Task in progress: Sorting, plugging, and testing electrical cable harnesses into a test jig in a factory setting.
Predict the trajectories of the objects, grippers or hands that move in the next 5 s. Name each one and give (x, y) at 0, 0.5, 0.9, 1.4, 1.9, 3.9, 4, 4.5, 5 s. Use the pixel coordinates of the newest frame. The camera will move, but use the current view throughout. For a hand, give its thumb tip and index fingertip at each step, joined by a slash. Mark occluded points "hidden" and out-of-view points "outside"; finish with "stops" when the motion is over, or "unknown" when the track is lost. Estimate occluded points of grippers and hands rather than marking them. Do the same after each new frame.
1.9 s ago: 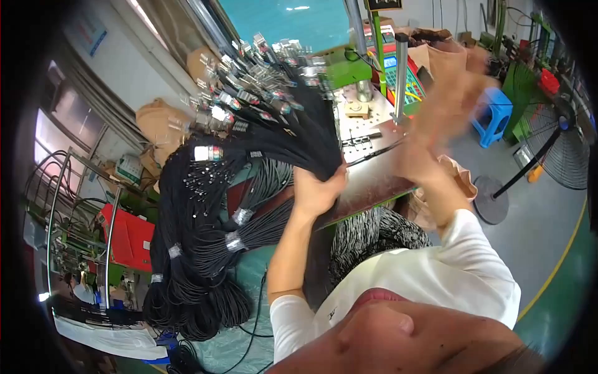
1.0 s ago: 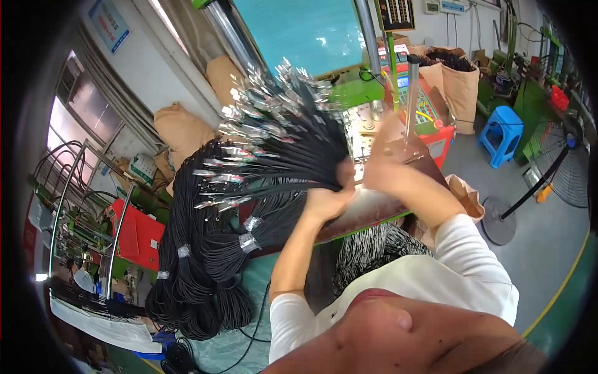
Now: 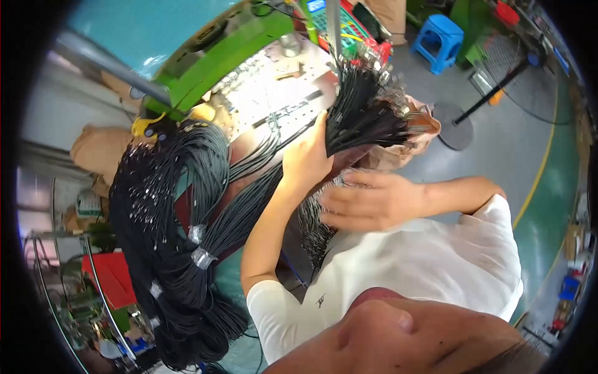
large bundle of black cables: (285, 173) (296, 156) (274, 143) (278, 136) stops
slotted metal jig bar: (288, 108) (288, 108) (288, 108) (288, 108) (288, 108) (293, 118) (293, 119) (295, 118) (299, 118)
small bunch of black cables: hidden hidden hidden hidden hidden (272, 166) (274, 164) (297, 154) (283, 155)
left hand: (331, 147)/(323, 111) (284, 221)/(242, 198) (240, 198)/(215, 178) (254, 180)/(237, 172) (273, 150)/(272, 150) (269, 146)/(282, 143) (268, 149)/(282, 145) (285, 143)/(301, 141) (272, 145)/(291, 144)
right hand: (355, 215)/(330, 214) (354, 147)/(329, 114) (340, 138)/(316, 106) (355, 146)/(333, 108) (302, 107)/(296, 97) (302, 121)/(294, 114) (300, 123)/(292, 116) (302, 129)/(290, 125) (303, 121)/(297, 117)

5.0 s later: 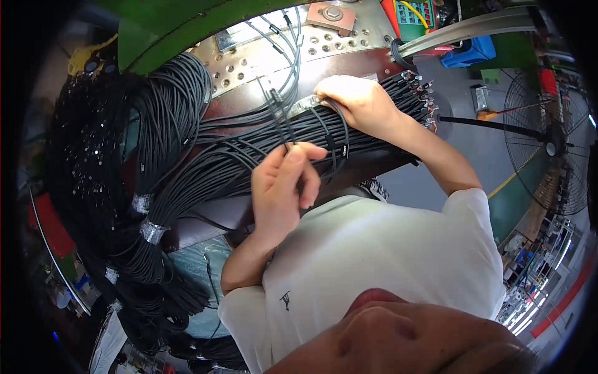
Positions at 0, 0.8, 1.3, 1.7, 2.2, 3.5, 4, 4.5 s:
slotted metal jig bar: (325, 96) (335, 96) (334, 93) (334, 92) (340, 91) (331, 95) (331, 95) (320, 101)
slotted metal jig bar: hidden hidden hidden hidden hidden hidden (294, 38) (293, 71)
black plastic runner: hidden hidden hidden hidden hidden hidden (293, 52) (298, 81)
small bunch of black cables: (292, 79) (292, 79) (292, 79) (292, 79) (292, 79) (288, 69) (193, 148) hidden
small bunch of black cables: (292, 147) (332, 146) (332, 143) (332, 142) (339, 136) (347, 148) (347, 148) (342, 158)
left hand: (293, 148)/(318, 153) (334, 144)/(346, 166) (333, 140)/(356, 162) (331, 138)/(355, 157) (339, 127)/(362, 150) (285, 18)/(307, 26) (126, 128)/(138, 152) (295, 115)/(303, 134)
right hand: (327, 101)/(321, 91) (352, 102)/(352, 96) (350, 93)/(349, 85) (347, 93)/(345, 83) (352, 89)/(347, 80) outside (313, 46)/(309, 37) (327, 98)/(319, 88)

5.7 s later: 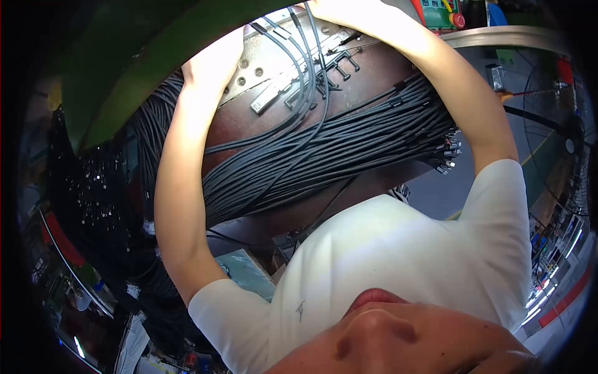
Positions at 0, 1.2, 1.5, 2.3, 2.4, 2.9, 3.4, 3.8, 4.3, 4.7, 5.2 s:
slotted metal jig bar: (301, 75) (301, 75) (301, 75) (301, 75) (301, 75) (301, 75) (301, 75) (301, 75) (341, 52) (351, 51) (380, 114)
black plastic runner: (322, 79) (322, 79) (322, 79) (322, 79) (322, 79) (322, 79) (484, 98) hidden hidden hidden hidden
small bunch of black cables: hidden hidden hidden hidden hidden hidden hidden hidden (379, 123) (438, 125) (367, 149)
left hand: (248, 18)/outside (234, 43)/(211, 15) (288, 235)/(284, 230) (273, 208)/(269, 206) (271, 208)/(268, 206) (368, 228)/(377, 193) (239, 191)/(218, 160) (210, 187)/(208, 178) (399, 124)/(373, 131) (451, 132)/(445, 138) (373, 155)/(387, 146)
right hand: outside outside (471, 122)/(471, 110) (414, 151)/(409, 138) (415, 150)/(410, 137) (402, 65)/(394, 51) (494, 98)/(494, 89) (354, 64)/(351, 45) (330, 54)/(317, 41) (348, 66)/(342, 51) (399, 103)/(398, 91)

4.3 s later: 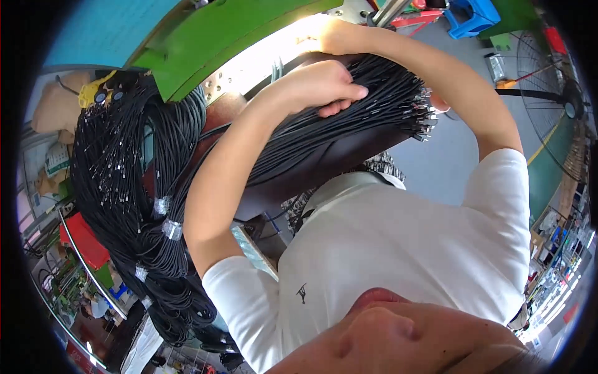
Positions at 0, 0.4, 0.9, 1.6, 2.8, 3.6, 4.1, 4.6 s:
slotted metal jig bar: (304, 49) (309, 46) (321, 81) (304, 88) (316, 84) (321, 81) (319, 84) (312, 88)
small bunch of black cables: (341, 98) (396, 91) (332, 121) (313, 130) (313, 120) (341, 127) (345, 130) (346, 133)
left hand: (359, 97)/(337, 106) (408, 93)/(409, 103) (334, 123)/(352, 116) (315, 132)/(337, 133) (278, 109)/(303, 95) (338, 131)/(333, 123) (313, 124)/(310, 105) (229, 50)/(240, 51)
right hand: (299, 53)/(290, 45) (313, 59)/(310, 49) (352, 77)/(345, 65) (315, 94)/(308, 85) (339, 77)/(331, 71) (359, 61)/(355, 54) (350, 71)/(341, 67) (349, 72)/(344, 65)

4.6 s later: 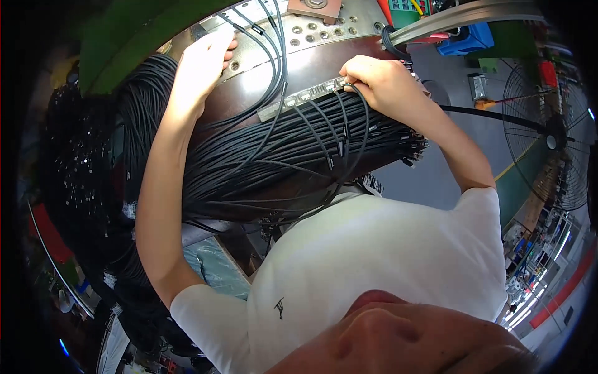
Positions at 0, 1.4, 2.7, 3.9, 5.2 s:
slotted metal jig bar: (311, 94) (318, 92) (253, 20) hidden hidden
black plastic runner: hidden (276, 45) (287, 74) (287, 74) (276, 68)
small bunch of black cables: (278, 75) (156, 192) hidden hidden hidden
small bunch of black cables: (338, 147) (343, 148) (273, 94) (258, 105) (258, 105)
left hand: (226, 36)/(236, 39) (89, 159)/(106, 162) (220, 21)/(223, 9) (257, 206)/(252, 200) (365, 189)/(362, 133)
right hand: (353, 83)/(349, 75) (298, 45)/(290, 33) (287, 15)/(283, 8) (397, 169)/(393, 157) (309, 62)/(303, 48)

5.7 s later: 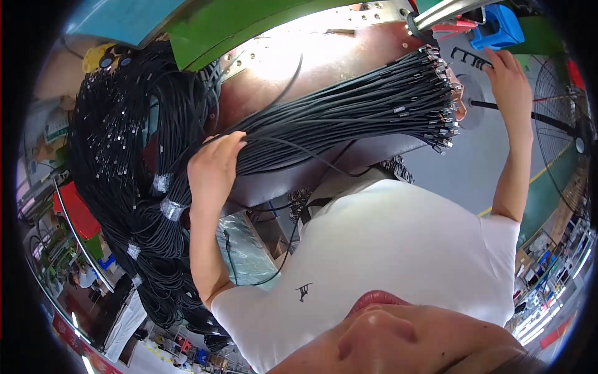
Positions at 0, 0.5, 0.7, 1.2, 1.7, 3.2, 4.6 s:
slotted metal jig bar: (299, 36) (305, 44) (323, 49) (351, 66) (365, 69) (350, 76) (359, 72)
small bunch of black cables: hidden hidden (316, 152) (427, 130) (340, 112) (323, 136) (363, 136)
left hand: (244, 146)/(243, 133) (244, 148)/(242, 141) (321, 160)/(303, 148) (425, 138)/(428, 149) (348, 123)/(358, 127) (322, 140)/(353, 149) (374, 140)/(378, 169)
right hand: (486, 65)/(481, 51) (330, 44)/(324, 31) (344, 45)/(334, 32) (366, 61)/(358, 53) (341, 111)/(322, 109) (359, 77)/(357, 72) (375, 67)/(369, 61)

